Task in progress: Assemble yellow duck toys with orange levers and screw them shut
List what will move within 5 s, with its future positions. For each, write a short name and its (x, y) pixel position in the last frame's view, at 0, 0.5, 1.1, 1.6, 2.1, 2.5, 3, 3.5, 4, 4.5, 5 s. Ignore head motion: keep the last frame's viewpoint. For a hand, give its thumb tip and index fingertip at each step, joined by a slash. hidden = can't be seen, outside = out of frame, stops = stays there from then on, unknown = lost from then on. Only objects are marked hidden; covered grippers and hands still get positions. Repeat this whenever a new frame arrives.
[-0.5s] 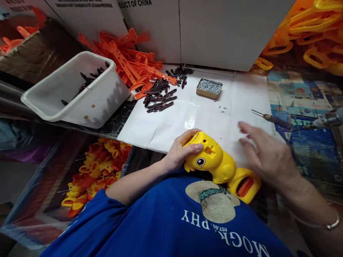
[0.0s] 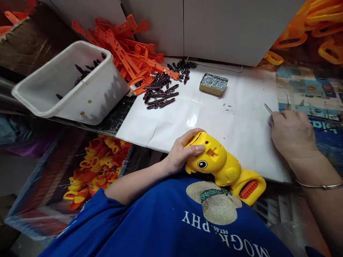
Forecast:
yellow duck toy: (222, 166) (221, 163) (219, 163) (218, 163) (220, 169) (218, 168) (212, 178) (211, 178) (210, 176) (210, 181) (210, 179)
two-pronged hand tool: (272, 114) (251, 132) (227, 144) (223, 141) (261, 131) (267, 139) stops
left hand: (203, 149)/(205, 135) (204, 147)/(206, 134) (207, 145)/(209, 134) (206, 144)/(208, 134) (208, 162)/(208, 136) (215, 171)/(207, 140) (203, 157)/(212, 154) (215, 189)/(209, 157) (221, 187)/(208, 153) (206, 160)/(216, 158) (220, 186)/(213, 158)
right hand: (270, 116)/(273, 123) (253, 140)/(245, 130) (251, 162)/(228, 159) (234, 154)/(217, 155) (264, 134)/(254, 129) (214, 191)/(226, 148) (213, 185)/(223, 160) (212, 186)/(218, 160) (201, 190)/(214, 158) (201, 192)/(213, 168) (202, 197)/(210, 158)

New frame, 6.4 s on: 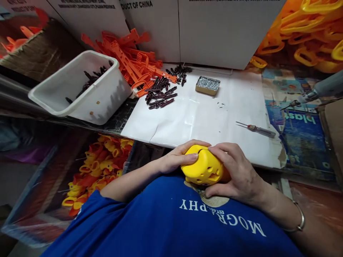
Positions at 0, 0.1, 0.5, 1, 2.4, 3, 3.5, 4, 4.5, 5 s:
yellow duck toy: (207, 166) (206, 167) (202, 167) (205, 165) (224, 167) (218, 169) (218, 170) (236, 122) (224, 132) (222, 133)
left hand: (200, 156)/(210, 146) (197, 151)/(208, 147) (194, 151)/(206, 150) (205, 177)/(203, 151) (189, 188)/(198, 150) (195, 175)/(201, 150) (202, 162)/(203, 148) (236, 142)/(227, 117) (229, 150)/(223, 138) (225, 152)/(218, 139)
right hand: (204, 192)/(208, 147) (204, 190)/(208, 151) (201, 186)/(201, 152) (204, 189)/(202, 149) (267, 167)/(274, 159) (221, 176)/(213, 162) (220, 175)/(211, 167) (244, 130)/(231, 119) (225, 141)/(218, 127) (221, 145)/(214, 131)

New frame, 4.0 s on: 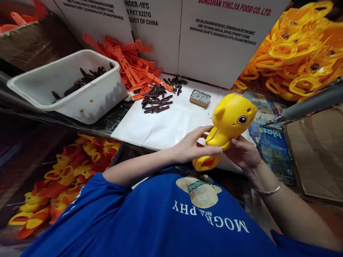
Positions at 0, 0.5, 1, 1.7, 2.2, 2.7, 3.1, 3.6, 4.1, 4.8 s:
yellow duck toy: (224, 131) (214, 139) (212, 140) (206, 144) (206, 143) (208, 148) (203, 148) (202, 141) (196, 148) (195, 145)
left hand: (224, 148)/(217, 127) (218, 156)/(213, 145) (215, 157)/(208, 146) (207, 163)/(201, 149) (207, 164)/(201, 149) (207, 166)/(196, 155) (205, 172)/(193, 155) (202, 167)/(199, 150) (197, 163)/(202, 125) (202, 159)/(195, 122)
right hand: (230, 138)/(220, 129) (215, 147)/(208, 135) (211, 151)/(205, 139) (204, 152)/(200, 141) (202, 153)/(198, 141) (205, 159)/(201, 148) (200, 161)/(196, 150) (199, 157)/(199, 144) (195, 166)/(197, 142) (203, 159)/(201, 124)

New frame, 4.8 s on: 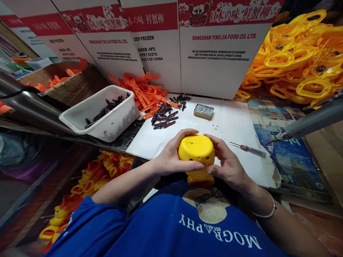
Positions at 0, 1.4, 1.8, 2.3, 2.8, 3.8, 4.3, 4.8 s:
yellow duck toy: (197, 157) (205, 192) (202, 192) (203, 192) (203, 189) (212, 182) (216, 184) (229, 148)
left hand: (203, 170)/(197, 135) (202, 178)/(214, 172) (199, 174)/(211, 171) (199, 174)/(209, 171) (206, 203)/(209, 170) (203, 197)/(204, 165) (209, 184)/(204, 162) (230, 125)/(227, 127)
right hand: (205, 170)/(203, 137) (204, 208)/(208, 174) (201, 208)/(204, 173) (203, 206)/(203, 172) (203, 206)/(204, 169) (224, 204)/(212, 178) (221, 196)/(210, 180) (232, 161)/(220, 146)

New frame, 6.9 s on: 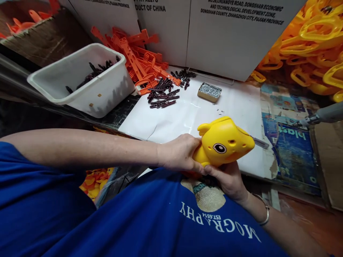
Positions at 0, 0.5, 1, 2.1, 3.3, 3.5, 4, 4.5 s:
yellow duck toy: (218, 147) (219, 145) (219, 155) (198, 145) (199, 170) (200, 160) (213, 165) (218, 159)
two-pronged hand tool: (255, 141) (255, 141) (255, 141) (255, 141) (255, 141) (255, 141) (248, 137) (237, 144)
left hand: (209, 175)/(203, 158) (213, 176)/(228, 122) (220, 188)/(225, 133) (196, 168)/(199, 121) (194, 195)/(205, 154) (197, 182)/(201, 146) (209, 165)/(200, 145) (208, 148)/(197, 140)
right hand: (202, 166)/(202, 152) (207, 170)/(207, 145) (226, 182)/(230, 131) (201, 163)/(200, 120) (194, 185)/(196, 148) (197, 169)/(195, 146) (244, 137)/(243, 132) (241, 149)/(234, 139)

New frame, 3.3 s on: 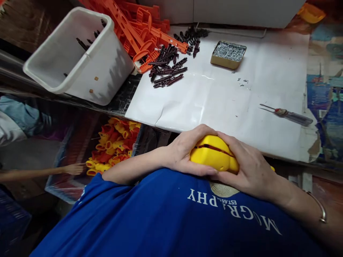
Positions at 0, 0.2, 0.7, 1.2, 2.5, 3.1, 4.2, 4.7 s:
yellow duck toy: (217, 156) (217, 145) (234, 151) (242, 143) (251, 142) (244, 141) (228, 157) (223, 165)
two-pronged hand tool: (286, 114) (286, 114) (283, 112) (273, 122) (267, 127) (287, 108) (301, 109) (301, 109)
left hand: (211, 183)/(223, 138) (214, 170)/(218, 127) (230, 151)/(216, 126) (228, 130)/(213, 121) (245, 138)/(224, 121) (231, 155)/(223, 114) (229, 172)/(222, 136) (223, 178)/(221, 147)
right hand: (210, 172)/(211, 131) (214, 155)/(209, 128) (277, 113)/(275, 106) (277, 129)/(268, 115) (247, 132)/(294, 141) (279, 109)/(276, 108) (221, 153)/(210, 137) (218, 173)/(212, 146)

